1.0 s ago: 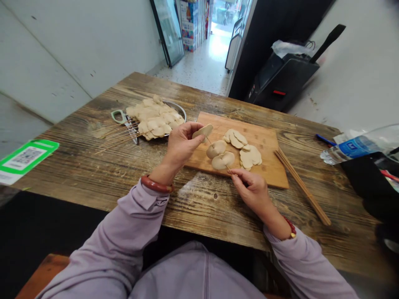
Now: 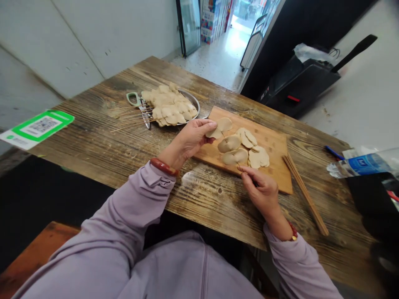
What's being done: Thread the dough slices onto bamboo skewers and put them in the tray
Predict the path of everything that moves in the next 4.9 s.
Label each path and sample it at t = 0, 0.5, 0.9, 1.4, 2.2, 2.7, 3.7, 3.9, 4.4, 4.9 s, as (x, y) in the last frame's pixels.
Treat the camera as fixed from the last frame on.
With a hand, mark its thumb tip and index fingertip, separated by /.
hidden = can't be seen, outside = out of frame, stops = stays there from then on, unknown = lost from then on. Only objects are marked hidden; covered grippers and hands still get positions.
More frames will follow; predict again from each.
bamboo skewer with dough slices: (232, 152) (234, 153) (235, 153) (235, 151) (232, 151) (232, 150) (231, 149) (231, 149) (230, 142) (220, 142)
oval dough slice: (219, 127) (219, 130) (219, 131) (221, 131) (224, 133) (224, 131) (224, 132) (225, 132) (225, 125) (214, 125)
left hand: (222, 124)/(218, 129) (220, 127)/(217, 132) (222, 131)/(216, 134) (221, 132)/(220, 136) (217, 135)/(217, 142) (221, 132)/(221, 135) (229, 129)/(222, 135) (229, 129)/(223, 135) (235, 139)/(233, 133) (232, 135)/(221, 130)
right hand: (243, 175)/(236, 170) (246, 174)/(238, 170) (247, 174)/(239, 170) (246, 173)/(238, 168) (243, 174)/(237, 170) (243, 174)/(237, 170) (239, 172)/(233, 171) (239, 171)/(233, 169) (235, 164)/(229, 163) (228, 164)/(221, 159)

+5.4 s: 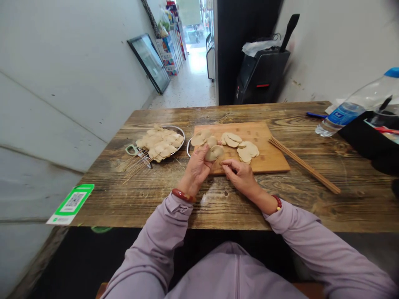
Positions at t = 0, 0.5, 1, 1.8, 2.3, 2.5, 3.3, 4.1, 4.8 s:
bamboo skewer with dough slices: (213, 151) (210, 152) (214, 152) (215, 154) (214, 157) (213, 158) (216, 156) (218, 153) (223, 143)
oval dough slice: (200, 139) (197, 138) (200, 136) (199, 137) (199, 143) (199, 144) (205, 146) (210, 143) (216, 133)
left hand: (213, 141)/(211, 140) (209, 142)/(209, 142) (215, 144)/(216, 145) (191, 136)/(198, 138) (197, 138)/(198, 141) (198, 139)/(199, 141) (206, 142)/(205, 144) (212, 146)/(211, 145) (199, 139)/(203, 142)
right hand: (223, 166)/(219, 166) (223, 168)/(220, 172) (224, 167)/(223, 173) (226, 168)/(227, 175) (225, 172)/(226, 177) (225, 172)/(226, 177) (226, 171)/(225, 174) (227, 167)/(227, 172) (232, 159)/(232, 165)

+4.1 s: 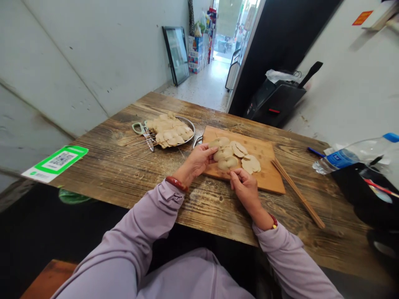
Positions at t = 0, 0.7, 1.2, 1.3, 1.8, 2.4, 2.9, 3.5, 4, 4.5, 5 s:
bamboo skewer with dough slices: (225, 156) (233, 149) (279, 138) (282, 140) (275, 139) (274, 139) (268, 140) (235, 152) (230, 154) (220, 154) (220, 157)
oval dough slice: (221, 145) (229, 137) (283, 126) (286, 128) (278, 128) (277, 129) (270, 129) (229, 142) (225, 140) (212, 141) (214, 140)
oval dough slice: hidden hidden (238, 145) (238, 145) (238, 145) (238, 146) (225, 142) (207, 146) (216, 156) (213, 152) (210, 149)
left hand: (222, 148)/(221, 146) (211, 138)/(213, 142) (226, 149)/(220, 149) (230, 152)/(225, 151) (234, 141)/(237, 139) (236, 143)/(239, 142) (223, 143)/(218, 139) (210, 147)/(208, 138) (215, 140)/(223, 149) (222, 147)/(221, 151) (225, 151)/(223, 157)
right hand: (230, 172)/(228, 177) (237, 167)/(235, 172) (275, 153)/(269, 157) (275, 152)/(269, 156) (271, 155)/(265, 157) (270, 154)/(264, 156) (266, 156)/(260, 158) (241, 167)/(237, 171) (235, 167)/(230, 172) (225, 172)/(223, 178) (226, 174)/(225, 179)

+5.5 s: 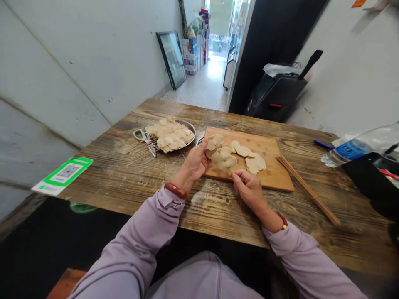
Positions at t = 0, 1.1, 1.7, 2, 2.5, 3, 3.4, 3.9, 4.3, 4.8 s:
bamboo skewer with dough slices: (223, 157) (220, 161) (238, 149) (239, 149) (227, 160) (220, 167) stops
oval dough slice: (216, 141) (214, 148) (233, 134) (232, 135) (217, 147) (211, 156) stops
oval dough slice: (209, 147) hidden (204, 142) (207, 144) (204, 142) (198, 138) (199, 138) stops
left hand: (211, 137)/(216, 141) (217, 144)/(216, 149) (208, 141)/(207, 134) (211, 146)/(210, 140) (207, 144)/(206, 139) (199, 138)/(198, 135) (201, 140)/(198, 135) (201, 140)/(199, 135) (203, 141)/(201, 137) (206, 142)/(203, 138)
right hand: (231, 175)/(230, 180) (229, 178)/(228, 182) (245, 168)/(241, 169) (242, 171)/(241, 172) (236, 178)/(234, 181) (232, 181)/(228, 183) (233, 182)/(228, 184) (233, 182)/(228, 183) (231, 180)/(226, 183) (231, 179)/(225, 183)

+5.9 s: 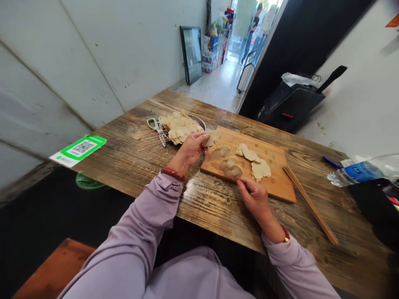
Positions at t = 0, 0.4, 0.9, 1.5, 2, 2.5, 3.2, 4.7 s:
left hand: (213, 135)/(210, 136) (213, 135)/(210, 138) (212, 137)/(208, 138) (210, 137)/(206, 139) (214, 140)/(209, 144) (216, 141)/(210, 146) (211, 143)/(210, 147) (221, 140)/(220, 141)

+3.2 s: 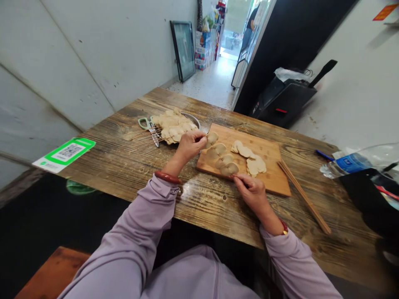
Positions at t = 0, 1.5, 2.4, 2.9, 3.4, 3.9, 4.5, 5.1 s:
bamboo skewer with dough slices: (223, 159) (222, 158) (219, 161) (219, 158) (221, 154) (226, 152) stops
oval dough slice: (216, 151) (216, 149) (213, 152) (212, 149) (214, 144) (220, 141) (217, 143) (220, 141)
oval dough slice: (210, 140) (212, 139) (209, 142) (209, 140) (208, 138) (215, 133) (213, 134) (217, 132)
left hand: (206, 142)/(205, 146) (216, 138)/(214, 139) (214, 137)/(215, 142) (212, 134)/(212, 138) (218, 142)/(216, 139) (228, 153)/(227, 146) (228, 152)/(224, 145) (234, 161)/(231, 153)
right hand: (235, 179)/(230, 179) (233, 175)/(229, 178) (232, 179)/(228, 179) (231, 176)/(227, 178) (230, 172)/(226, 175) (233, 171)/(229, 172) stops

